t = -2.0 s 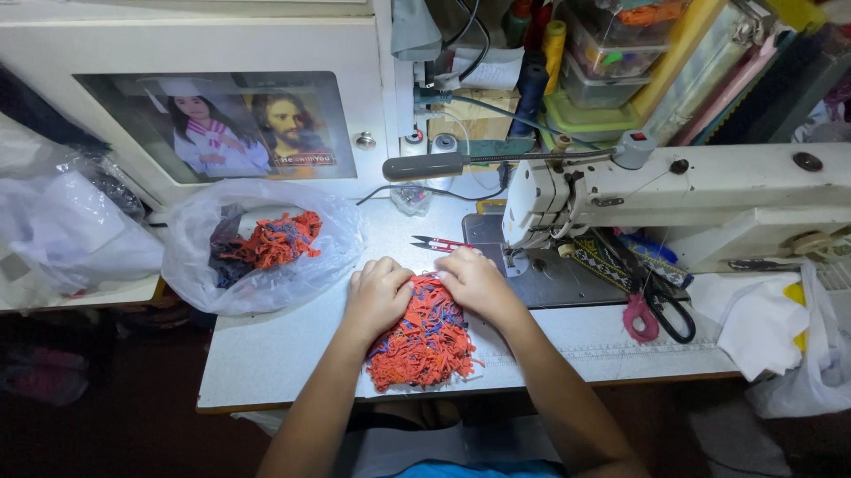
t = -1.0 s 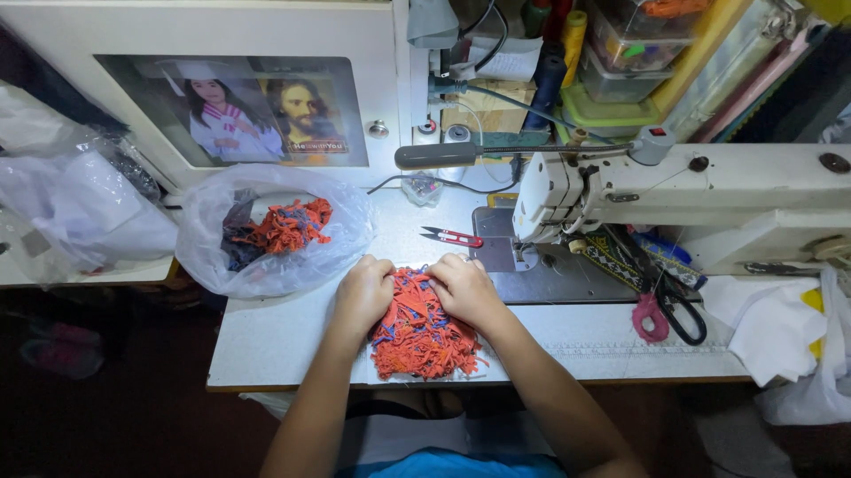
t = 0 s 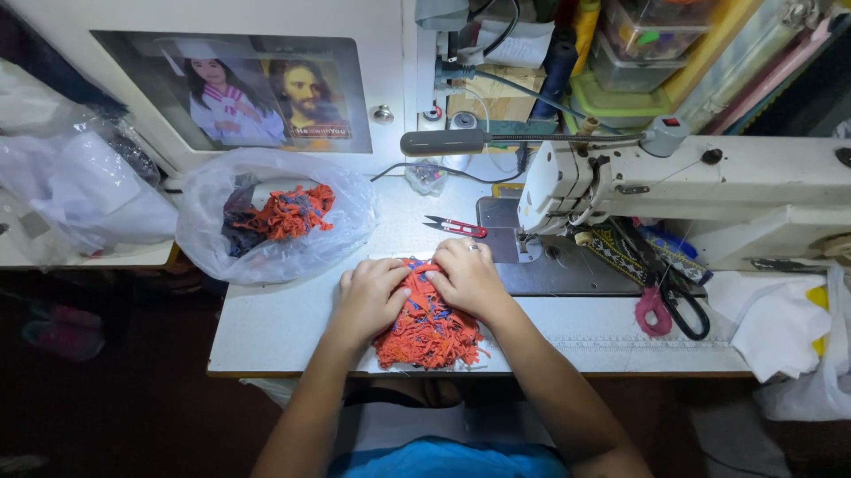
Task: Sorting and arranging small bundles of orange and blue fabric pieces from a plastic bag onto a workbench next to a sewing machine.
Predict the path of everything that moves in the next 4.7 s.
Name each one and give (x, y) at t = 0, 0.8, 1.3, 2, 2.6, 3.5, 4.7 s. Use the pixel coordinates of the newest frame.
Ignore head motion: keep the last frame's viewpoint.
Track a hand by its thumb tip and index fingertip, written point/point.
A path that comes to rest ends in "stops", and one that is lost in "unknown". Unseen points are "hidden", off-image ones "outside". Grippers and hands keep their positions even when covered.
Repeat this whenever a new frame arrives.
left hand: (407, 291)/(410, 274) (368, 288)/(373, 267) (433, 271)/(432, 252) (435, 263)/(430, 263) (465, 308)/(461, 274) (467, 319)/(459, 281) (468, 319)/(462, 280)
right hand: (428, 273)/(435, 265) (465, 278)/(452, 261) (447, 272)/(446, 262) (450, 264)/(454, 264) (476, 299)/(470, 286) (469, 282)/(476, 283) (469, 277)/(473, 276)

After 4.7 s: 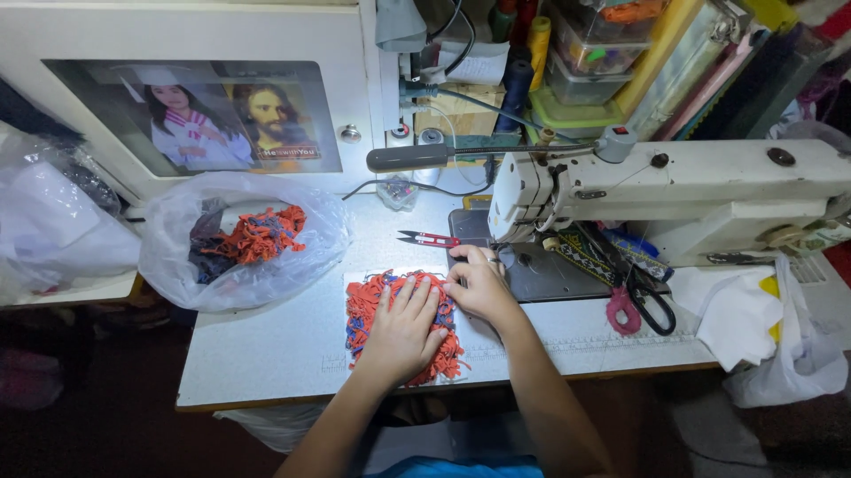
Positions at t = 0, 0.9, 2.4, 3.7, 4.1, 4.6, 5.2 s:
left hand: (446, 330)/(438, 291) (447, 328)/(443, 293) (439, 325)/(434, 289) (451, 362)/(434, 363) (444, 354)/(429, 365) (361, 329)/(354, 298) (343, 307)/(348, 287)
right hand: (445, 288)/(448, 287) (444, 285)/(445, 279) (445, 313)/(451, 287) (448, 343)/(454, 348) (457, 361)/(452, 346) (396, 337)/(405, 292) (386, 337)/(381, 301)

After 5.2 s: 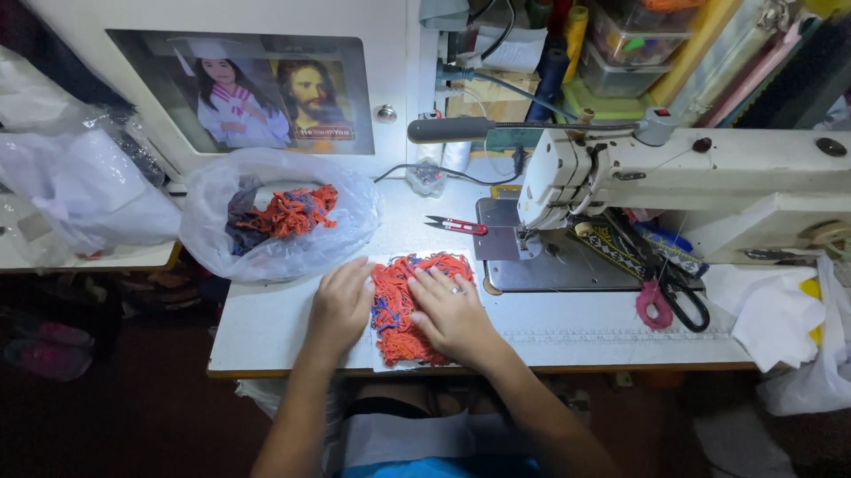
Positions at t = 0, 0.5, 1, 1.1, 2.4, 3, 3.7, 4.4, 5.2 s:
left hand: (371, 283)/(376, 265) (393, 249)/(399, 243) (387, 246)/(390, 244) (385, 246)/(388, 245) (361, 257)/(371, 255) (381, 254)/(386, 249) (379, 265)/(383, 245) (370, 247)/(378, 251) (360, 254)/(371, 246)
right hand: (411, 316)/(407, 281) (404, 280)/(405, 264) (398, 268)/(401, 260) (400, 261)/(406, 260) (396, 273)/(392, 263) (404, 272)/(404, 266) (405, 272)/(399, 266) (404, 258)/(395, 252) (363, 306)/(370, 292)

